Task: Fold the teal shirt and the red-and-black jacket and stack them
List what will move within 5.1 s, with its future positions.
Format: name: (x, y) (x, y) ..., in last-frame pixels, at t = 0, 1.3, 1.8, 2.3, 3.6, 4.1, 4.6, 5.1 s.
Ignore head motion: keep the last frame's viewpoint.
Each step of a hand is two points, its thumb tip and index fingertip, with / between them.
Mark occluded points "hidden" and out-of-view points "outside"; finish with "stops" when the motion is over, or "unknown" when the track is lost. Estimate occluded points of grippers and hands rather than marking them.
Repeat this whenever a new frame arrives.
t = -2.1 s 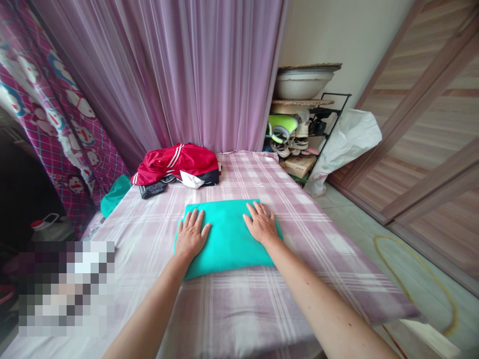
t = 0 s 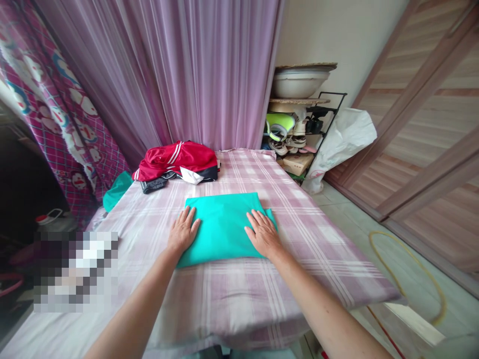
teal shirt: (224, 228) (224, 228) (226, 228) (228, 228) (249, 159) stops
left hand: (198, 220)/(194, 209) (211, 235)/(209, 220) (186, 234)/(176, 224) (185, 234)/(182, 227) (219, 181)/(219, 175) (221, 186)/(224, 185) (212, 201)/(215, 200) (178, 226)/(182, 224)
right hand: (246, 227)/(246, 213) (240, 230)/(239, 218) (266, 229)/(268, 221) (267, 229)/(271, 228) (262, 172)/(263, 169) (252, 189)/(254, 185) (251, 203)/(251, 199) (263, 221)/(264, 214)

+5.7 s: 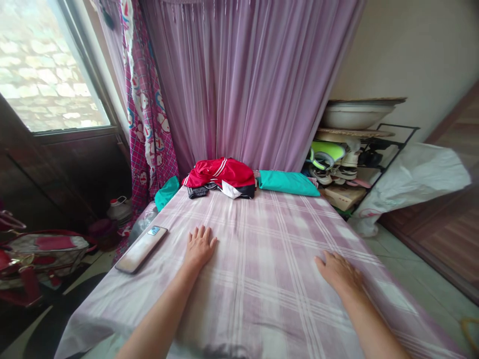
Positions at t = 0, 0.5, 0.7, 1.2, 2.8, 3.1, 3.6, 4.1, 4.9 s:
red-and-black jacket: (227, 175) (227, 175) (227, 175) (227, 174) (264, 209) (264, 209) (264, 210) (256, 217) (245, 231)
left hand: (214, 238)/(209, 229) (208, 214)/(206, 214) (209, 190)/(207, 186) (215, 171)/(214, 171) (237, 255)/(248, 247) (237, 255)/(244, 249) (233, 248)/(237, 240) (234, 247)/(235, 236) (223, 238)/(224, 231)
right hand: (317, 255)/(322, 252) (294, 228)/(297, 223) stops

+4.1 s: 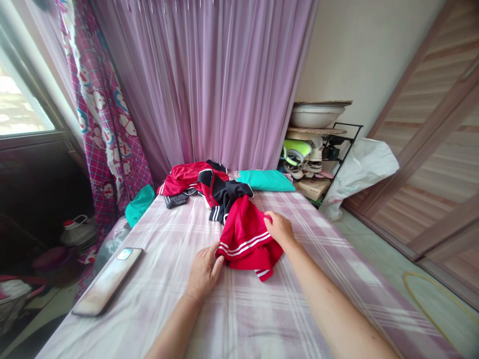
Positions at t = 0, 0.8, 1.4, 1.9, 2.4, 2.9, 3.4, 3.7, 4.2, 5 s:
red-and-black jacket: (241, 221) (231, 237) (236, 232) (231, 219) (219, 213) (209, 208) (232, 224) (233, 229) (232, 235) (229, 243)
left hand: (221, 257)/(222, 244) (209, 249)/(210, 241) (246, 270)/(236, 236) (225, 238)/(241, 234) unknown
right hand: (264, 220)/(263, 219) (264, 225)/(261, 229) (278, 223)/(277, 222) (278, 223)/(278, 222) (279, 223)/(278, 222) (282, 222)/(281, 221) (283, 220)/(279, 216) (266, 227)/(265, 223) (288, 220)/(283, 224) (265, 200)/(264, 204)

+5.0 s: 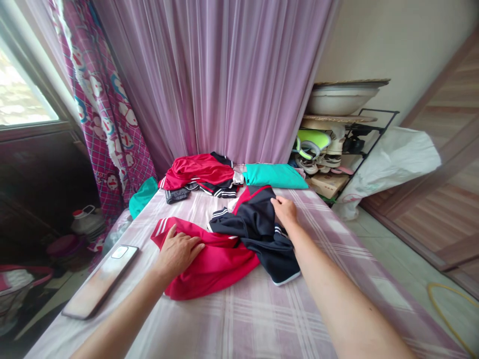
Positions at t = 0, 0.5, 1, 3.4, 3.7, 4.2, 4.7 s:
red-and-black jacket: (228, 246) (230, 245) (214, 241) (234, 236) (234, 235) (235, 228) (234, 227)
left hand: (204, 244)/(200, 248) (200, 230)/(194, 220) (169, 205)/(164, 205) (186, 179)/(177, 174) (195, 194)/(191, 183) (217, 266)/(221, 248) (211, 257)/(213, 257)
right hand: (272, 199)/(271, 204) (279, 169)/(280, 170) unknown

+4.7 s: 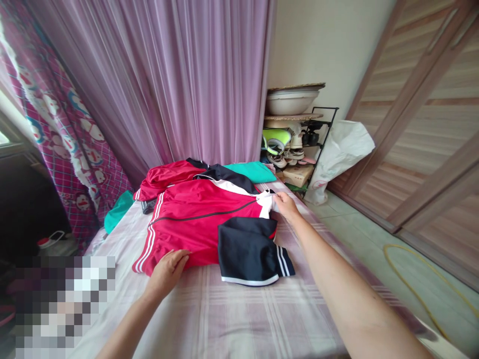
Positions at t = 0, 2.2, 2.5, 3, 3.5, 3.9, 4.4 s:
red-and-black jacket: (212, 225) (222, 219) (224, 219) (222, 231) stops
left hand: (187, 255)/(191, 256) (152, 276)/(156, 260) (145, 266)/(153, 255) (137, 263)/(142, 255) (158, 238)/(151, 246) (161, 237)/(153, 246) (160, 230)/(154, 236)

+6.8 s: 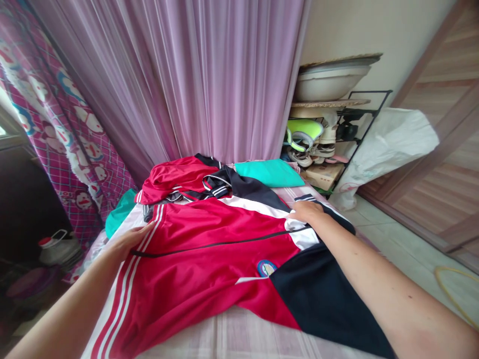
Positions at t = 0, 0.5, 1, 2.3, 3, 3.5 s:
red-and-black jacket: (228, 257) (228, 257) (227, 253) (230, 247) (224, 249) (226, 258)
right hand: (290, 216)/(296, 211) (250, 186)/(255, 175) (252, 181)/(255, 173) (345, 197)/(335, 194) (332, 278)/(334, 282) (352, 303)/(352, 307)

